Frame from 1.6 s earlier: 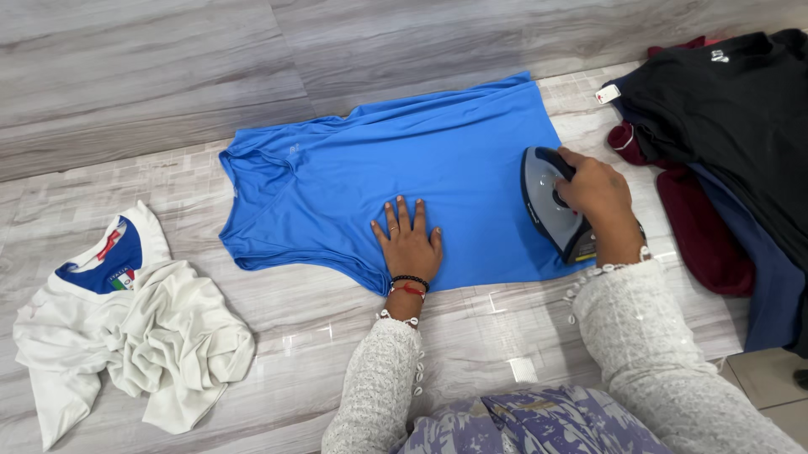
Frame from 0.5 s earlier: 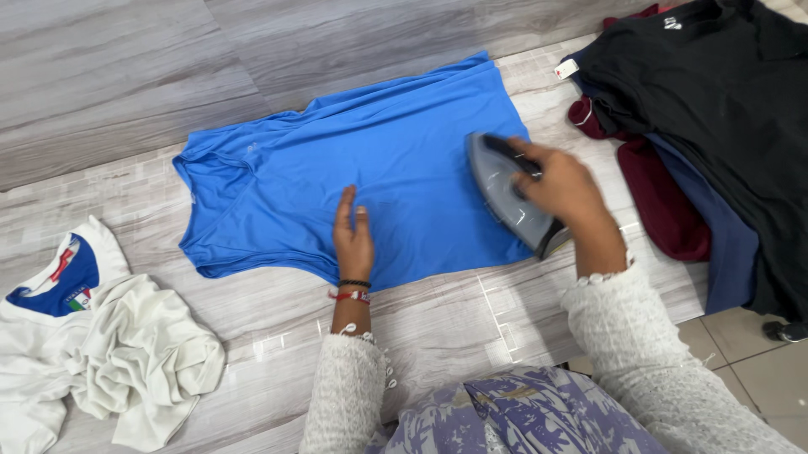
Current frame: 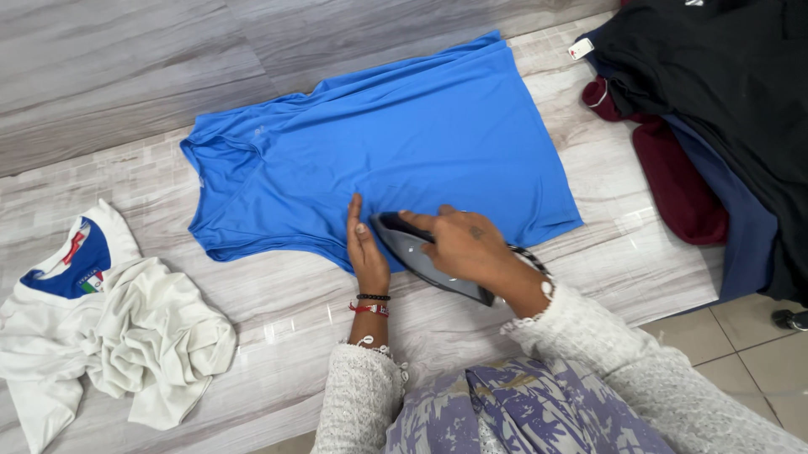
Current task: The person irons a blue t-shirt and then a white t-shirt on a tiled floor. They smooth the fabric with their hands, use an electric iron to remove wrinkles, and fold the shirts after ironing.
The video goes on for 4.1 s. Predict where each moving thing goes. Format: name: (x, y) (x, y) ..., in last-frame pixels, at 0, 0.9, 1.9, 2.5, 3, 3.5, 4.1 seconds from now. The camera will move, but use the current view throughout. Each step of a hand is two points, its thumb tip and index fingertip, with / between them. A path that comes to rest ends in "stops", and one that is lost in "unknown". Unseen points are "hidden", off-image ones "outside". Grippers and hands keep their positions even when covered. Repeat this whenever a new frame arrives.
blue sleeveless t-shirt: (385, 161) (385, 161) (384, 176) (374, 179) (379, 180) (382, 175) (393, 220)
grey and black electric iron: (432, 256) (575, 185) (618, 89) stops
left hand: (361, 222)/(358, 198) (420, 234)/(404, 203) (433, 297)/(409, 248) (261, 275)/(247, 271) (141, 303)/(132, 296) (247, 170)/(141, 170) (328, 206)/(285, 182)
right hand: (429, 251)/(407, 213) (562, 184)/(568, 140) (576, 153)/(606, 136) (549, 218)/(548, 207) (688, 101)/(685, 82) outside (446, 135)/(481, 93)

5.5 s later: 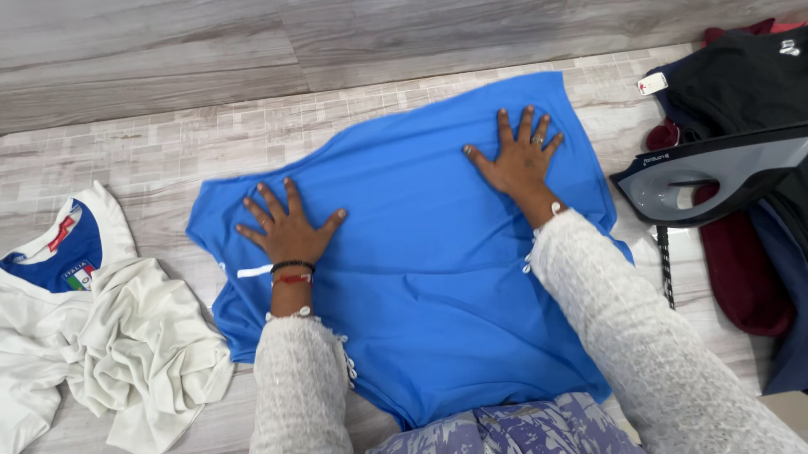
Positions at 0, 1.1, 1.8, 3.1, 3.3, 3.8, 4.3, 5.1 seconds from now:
blue sleeveless t-shirt: (419, 246) (438, 227) (431, 255) (445, 221) (451, 214) (430, 208) (435, 206) (441, 245)
grey and black electric iron: (707, 177) (707, 177) (548, 132) (307, 208) (299, 195) (289, 182) (297, 196) (382, 189)
left hand: (348, 214)/(284, 180) (517, 301)/(504, 243) (257, 251)/(254, 226) (265, 237)/(216, 209) (265, 237)/(215, 208) (264, 243)/(213, 209) (265, 245)/(211, 215) (337, 199)/(297, 173)
right hand: (465, 151)/(505, 111) (720, 175)/outside (559, 149)/(583, 99) (283, 204)/(282, 175) (274, 189)/(277, 165) (261, 177)/(256, 149) (266, 188)/(264, 160) (368, 180)/(367, 149)

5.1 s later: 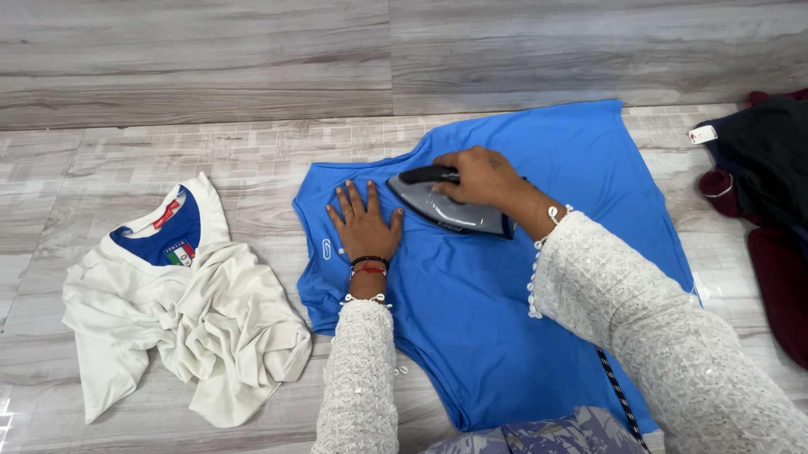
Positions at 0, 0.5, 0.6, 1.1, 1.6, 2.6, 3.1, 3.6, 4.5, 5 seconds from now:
blue sleeveless t-shirt: (499, 259) (495, 259) (495, 259) (492, 255) (491, 256) (488, 262) (481, 263) (481, 263) (470, 241) (481, 238)
grey and black electric iron: (448, 202) (484, 171) (479, 172) (530, 157) (590, 149) (636, 156) (728, 126) (733, 160) stops
left hand: (400, 209)/(368, 182) (397, 203)/(375, 179) (427, 179)/(411, 145) (458, 174)/(442, 144) (457, 173)/(443, 143) (457, 173)/(443, 143) (458, 171)/(443, 141) (447, 185)/(433, 158) (389, 168)/(350, 143) (466, 204)/(444, 172)
right hand: (439, 192)/(439, 166) (468, 151)/(477, 136) (463, 153)/(471, 132) (521, 135)/(535, 119) (584, 125)/(601, 110) (637, 128)/(656, 123) (742, 128)/(770, 134) (730, 173)/(804, 186) (548, 150)/(584, 119) (547, 166)/(576, 136)

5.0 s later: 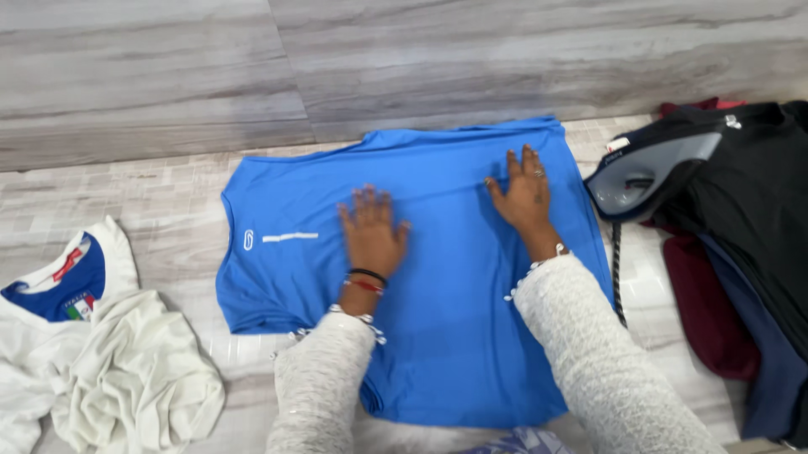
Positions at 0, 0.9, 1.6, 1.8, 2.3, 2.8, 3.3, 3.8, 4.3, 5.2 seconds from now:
blue sleeveless t-shirt: (423, 259) (419, 285) (419, 285) (419, 285) (427, 278) (426, 272) (439, 262) (434, 259) stops
grey and black electric iron: (648, 174) (647, 141) (370, 263) (370, 246) (422, 211) (476, 205) (483, 202) (529, 200) (574, 193) (677, 199)
left hand: (408, 224)/(383, 192) (322, 259)/(290, 237) (324, 206)/(302, 182) (345, 209)/(326, 185) (355, 217)/(339, 188) (353, 218)/(339, 190) (440, 196)/(432, 164) (430, 196)/(421, 167) (430, 195)/(421, 166) (408, 189)/(397, 165)
right hand: (487, 181)/(513, 150) (619, 175)/(664, 162) (350, 242)/(344, 204) (362, 226)/(360, 189) (415, 188)/(417, 154) (472, 181)/(477, 150) (481, 180)/(486, 148) (529, 179)/(537, 149) (577, 173)/(589, 146) (662, 221)/(701, 219)

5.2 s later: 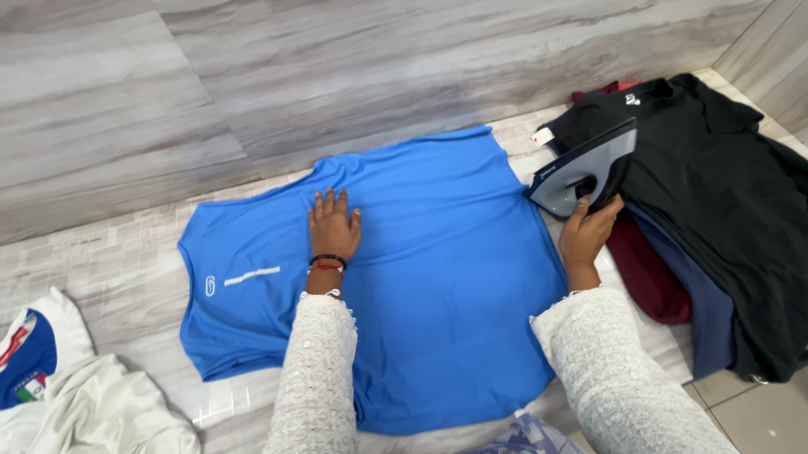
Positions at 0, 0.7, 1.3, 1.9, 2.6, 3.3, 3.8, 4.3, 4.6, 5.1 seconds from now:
blue sleeveless t-shirt: (391, 271) (375, 280) (368, 268) (368, 250) (378, 252) (378, 248) (382, 247) (381, 278) (373, 275) (370, 264)
grey and black electric iron: (583, 174) (588, 170) (588, 170) (588, 170) (509, 152) (271, 304) (289, 283) (344, 254) (363, 240) (403, 225)
left hand: (356, 211)/(341, 191) (299, 256)/(272, 234) (283, 239)/(266, 217) (293, 240)/(279, 219) (199, 327)/(173, 313) (181, 360)/(162, 329) (223, 298)/(207, 275) (249, 302)/(239, 273) (269, 276)/(250, 254) (339, 255)/(314, 230)
right hand: (581, 196)/(612, 187) (582, 204)/(624, 199) (439, 172)/(447, 148) (512, 175)/(543, 156) (518, 178)/(539, 156) (264, 302)/(256, 273) (281, 276)/(282, 243) (340, 248)/(341, 216) (352, 224)/(363, 194) (397, 205)/(397, 178)

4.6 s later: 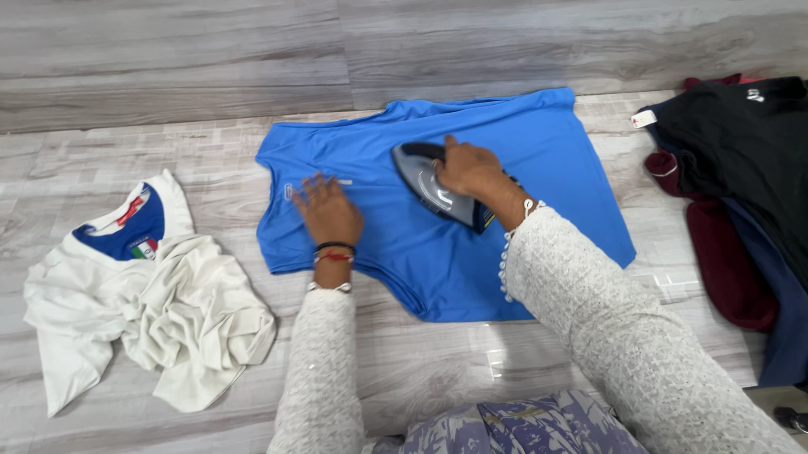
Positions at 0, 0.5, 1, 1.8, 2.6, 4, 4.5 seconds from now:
blue sleeveless t-shirt: (442, 221) (441, 210) (431, 212) (427, 210) (423, 209) (430, 191) (430, 187)
grey and black electric iron: (439, 185) (481, 178) (523, 166) (566, 167) (628, 138) (687, 162) (687, 162)
left hand: (342, 201)/(329, 177) (410, 197)/(391, 169) (402, 197)/(387, 170) (470, 191)/(455, 159) (465, 190)/(452, 159) (356, 173)/(343, 156) (365, 168)/(356, 148)
right hand: (435, 166)/(449, 141) (482, 157)/(487, 130) (523, 143)/(532, 120) (570, 145)/(581, 122) (637, 132)/(674, 114) (520, 155)/(530, 133) (528, 151)/(534, 130)

